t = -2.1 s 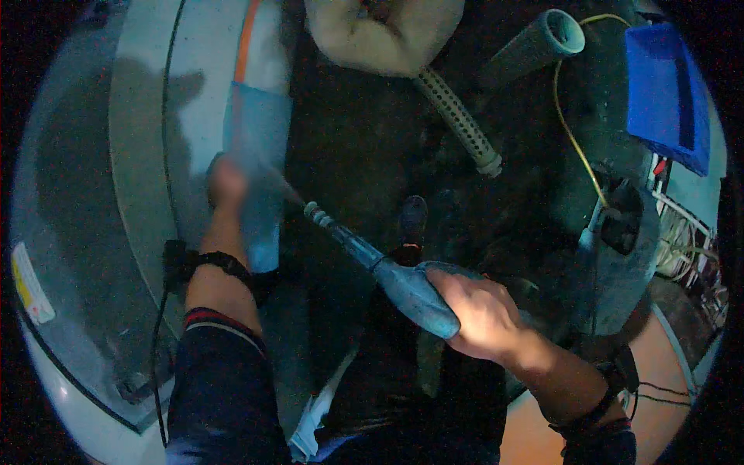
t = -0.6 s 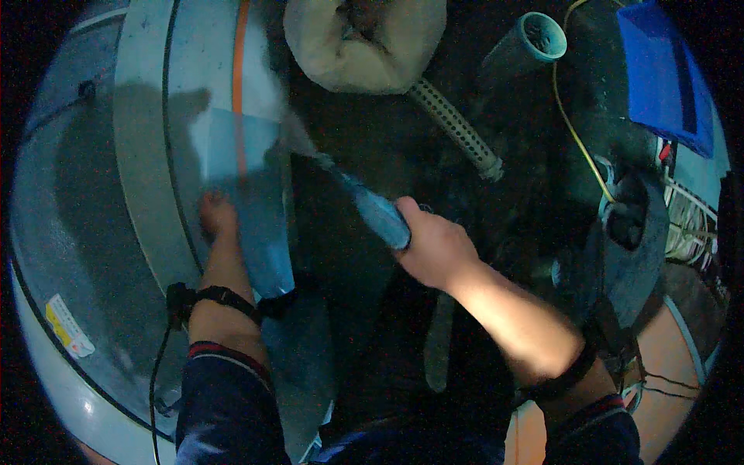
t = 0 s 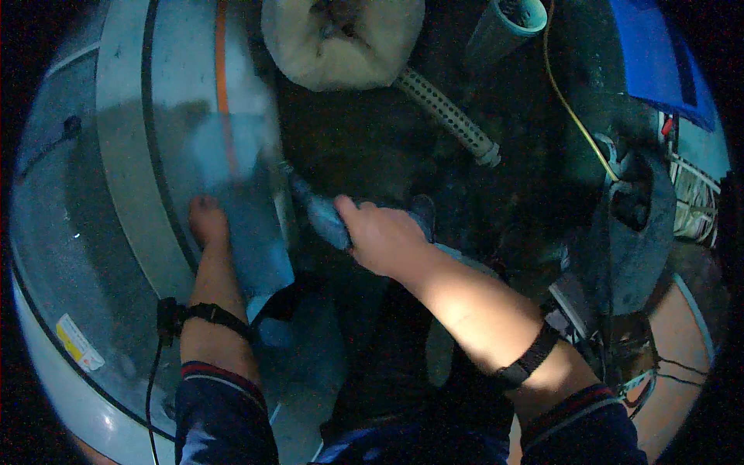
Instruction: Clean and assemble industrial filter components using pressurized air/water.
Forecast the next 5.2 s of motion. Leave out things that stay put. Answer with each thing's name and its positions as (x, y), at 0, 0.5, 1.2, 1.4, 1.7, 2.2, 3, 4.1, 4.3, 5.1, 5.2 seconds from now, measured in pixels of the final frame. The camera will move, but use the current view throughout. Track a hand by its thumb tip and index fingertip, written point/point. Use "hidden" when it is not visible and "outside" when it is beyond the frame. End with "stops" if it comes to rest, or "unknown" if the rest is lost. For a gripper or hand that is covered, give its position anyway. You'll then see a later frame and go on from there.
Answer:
blue pressure spray gun: (325, 219) (315, 205) (300, 222) (289, 210) (311, 185) (305, 257) (334, 269) (342, 228) (355, 231) (343, 307) (354, 290)
light blue filter mesh sheet: (242, 209) (233, 204) (240, 198) (231, 209) (234, 197) (237, 199) (244, 172) (224, 190) (231, 187) (226, 186) (232, 180)
left hand: (207, 198)/(200, 197) (197, 208)/(194, 209) (211, 177)/(208, 181) (198, 187)/(196, 187) (203, 185)/(199, 185) (209, 186)/(203, 189) (225, 186)/(217, 188) (201, 204)/(196, 206) (214, 197)/(209, 200) (211, 204)/(210, 211) (210, 194)/(213, 200)
right hand: (357, 245)/(345, 206) (348, 227)/(337, 190) (341, 237)/(322, 193) (323, 236)/(308, 191) (340, 206)/(334, 171) (344, 270)/(319, 228) (370, 289)/(348, 248) (381, 255)/(367, 209) (388, 260)/(376, 218) (383, 318)/(360, 283) (386, 308)/(367, 273)

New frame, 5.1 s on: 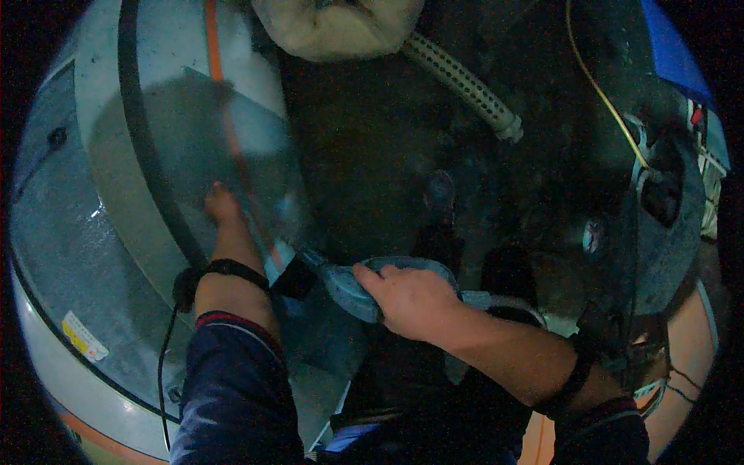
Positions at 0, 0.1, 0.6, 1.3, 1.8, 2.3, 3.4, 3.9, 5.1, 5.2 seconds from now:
blue pressure spray gun: (349, 289) (362, 272) (357, 257) (342, 228) (345, 225) (365, 233) (371, 288) (399, 258) (452, 217) (465, 198)
light blue filter mesh sheet: (238, 163) (244, 156) (224, 162) (201, 180) (231, 171) (240, 160) (235, 161) (238, 156) (259, 157) (263, 150)
left hand: (223, 181)/(223, 188) (221, 172)/(226, 177) (205, 178)/(208, 178) (194, 199)/(192, 201) (212, 195)/(207, 199) (214, 184)/(209, 190) (222, 180)/(222, 180) (226, 178)/(224, 178) (225, 181)/(218, 179) (241, 172)/(234, 170)
right hand: (391, 303)/(368, 265) (395, 293)/(376, 255) (390, 277)/(370, 240) (389, 244)/(370, 205) (387, 238)/(368, 203) (392, 254)/(374, 221) (411, 305)/(385, 266) (437, 268)/(418, 238) (493, 231)/(470, 197) (496, 231)/(488, 194)

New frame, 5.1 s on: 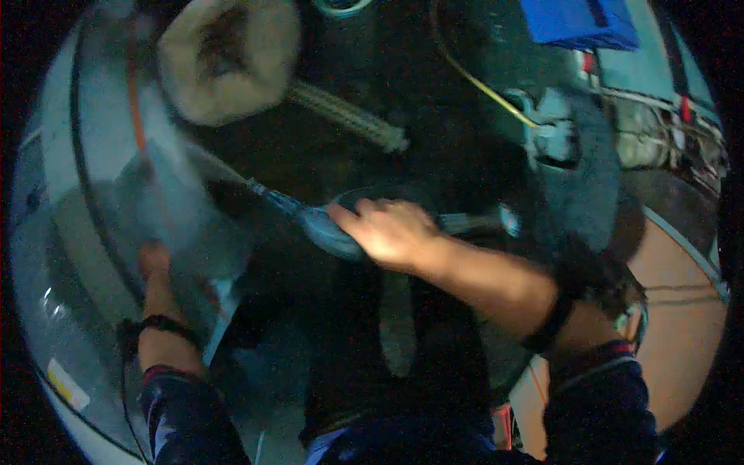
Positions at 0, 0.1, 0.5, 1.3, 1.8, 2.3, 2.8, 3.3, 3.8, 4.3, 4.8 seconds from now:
blue pressure spray gun: (325, 230) (336, 212) (512, 313) (595, 344) hidden hidden hidden hidden hidden hidden hidden
light blue filter mesh sheet: (180, 221) (182, 213) (155, 213) (48, 284) hidden hidden hidden hidden hidden hidden hidden
left hand: (155, 248)/(150, 247) (167, 237)/(161, 236) (149, 217)/(143, 216) unknown
right hand: (364, 232)/(337, 209) (371, 232)/(356, 203) (514, 363)/(541, 303) (592, 369)/(605, 336) unknown

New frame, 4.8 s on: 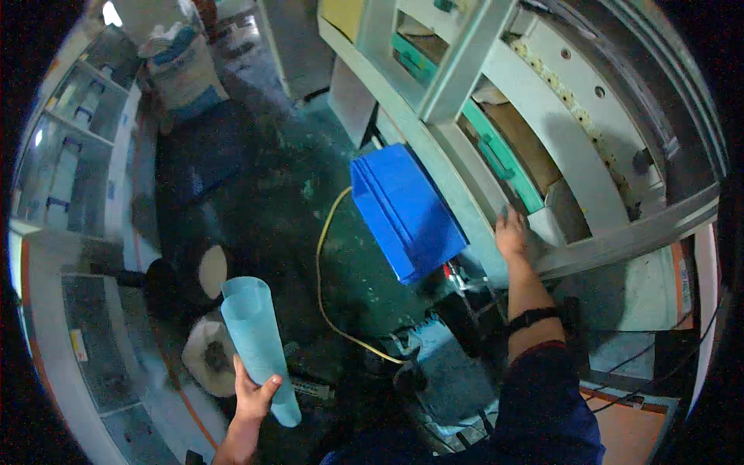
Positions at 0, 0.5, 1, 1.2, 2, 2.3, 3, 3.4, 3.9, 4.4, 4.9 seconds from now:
light blue filter mesh sheet: (259, 346) (287, 341) (267, 314) (261, 304) (195, 361) (197, 372) (201, 373) (212, 379) (213, 372) (215, 373) (240, 373)
left hand: (278, 377)/(253, 349) (277, 342)/(258, 323) (250, 319)/(248, 303) (234, 302)/(250, 287) (182, 416)/(181, 373) (179, 420)/(177, 374) (198, 421)/(184, 388) (208, 428)/(195, 395) (206, 410)/(197, 386) (209, 416)/(201, 390) (218, 391)/(219, 378)
right hand: (502, 215)/(511, 205) (497, 190)/(506, 193) (412, 221)/(416, 194) (308, 351)/(304, 294) (261, 412)/(250, 382) (262, 426)/(252, 402) (263, 415)/(248, 388) (274, 419)/(254, 392) (273, 419)/(265, 393) (272, 424)/(263, 392) (301, 425)/(301, 405)

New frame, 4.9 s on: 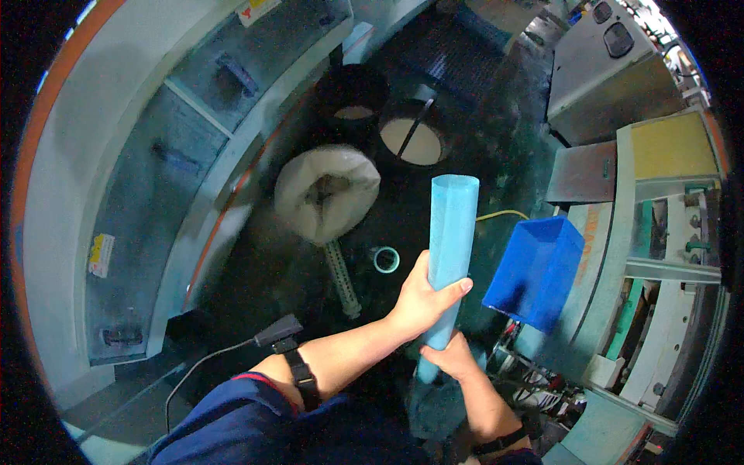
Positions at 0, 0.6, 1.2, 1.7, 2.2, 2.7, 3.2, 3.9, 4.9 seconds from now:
light blue filter mesh sheet: (448, 270) (424, 332) (440, 314) (400, 262) (391, 254) hidden hidden hidden hidden
perforated filter tube with blue rim: (384, 257) (384, 257) (384, 257) (384, 257) (384, 257) (385, 248) (398, 271) (356, 369) (158, 217)
left hand: (469, 281)/(448, 261) (403, 283)/(414, 299) (394, 266)/(419, 281) (381, 261)/(393, 279) (386, 267)/(388, 266) (333, 289)/(327, 279) (398, 298)/(388, 245) (394, 397)/(351, 351) (184, 280)/(132, 180)
right hand: (418, 351)/(426, 332) (460, 418)/(473, 390) (462, 353)/(473, 321) (424, 307)/(418, 273) (418, 296)/(410, 261) (391, 269)/(394, 236) (414, 313)/(430, 241) (447, 443)/(428, 418) (105, 337)/(100, 271)

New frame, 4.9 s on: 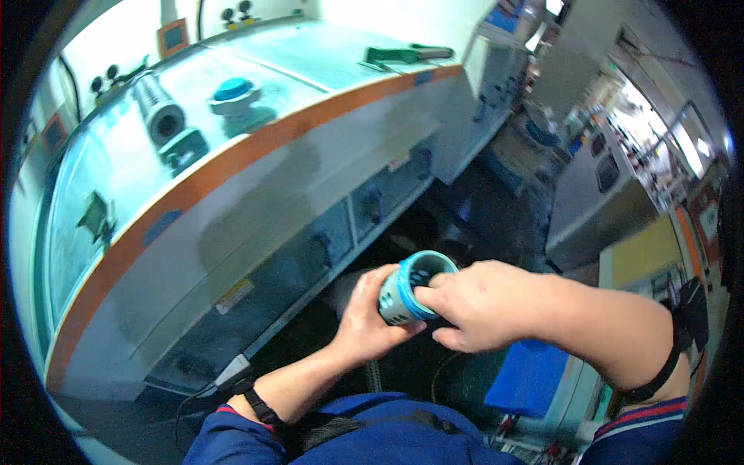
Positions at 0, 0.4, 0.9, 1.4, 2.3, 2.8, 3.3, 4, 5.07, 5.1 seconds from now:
perforated filter tube with blue rim: (405, 293) (337, 285) (307, 288) (356, 278) (401, 252) (417, 280) (389, 323) (449, 368) stops
light blue knobbed end cap: (235, 101) (235, 101) (249, 98) (331, 234) (423, 173) (538, 289) (547, 364) (441, 386) (444, 420) (444, 420)
left hand: (419, 326)/(398, 269) (348, 309)/(303, 268) (298, 314)/(255, 277) (350, 297)/(314, 249) (419, 274)/(379, 208) (485, 344)/(469, 283) (485, 398)/(504, 368) (334, 383)/(330, 374) (324, 422)/(314, 411) (324, 423)/(313, 412)
right hand: (443, 333)/(437, 307) (291, 146)/(287, 121) (251, 106)/(254, 83) (349, 213)/(339, 188) (419, 207)/(440, 141) (564, 275)/(552, 243) (563, 344)/(558, 347) (453, 377)/(445, 380) (450, 410)/(447, 410) (450, 411)/(447, 411)

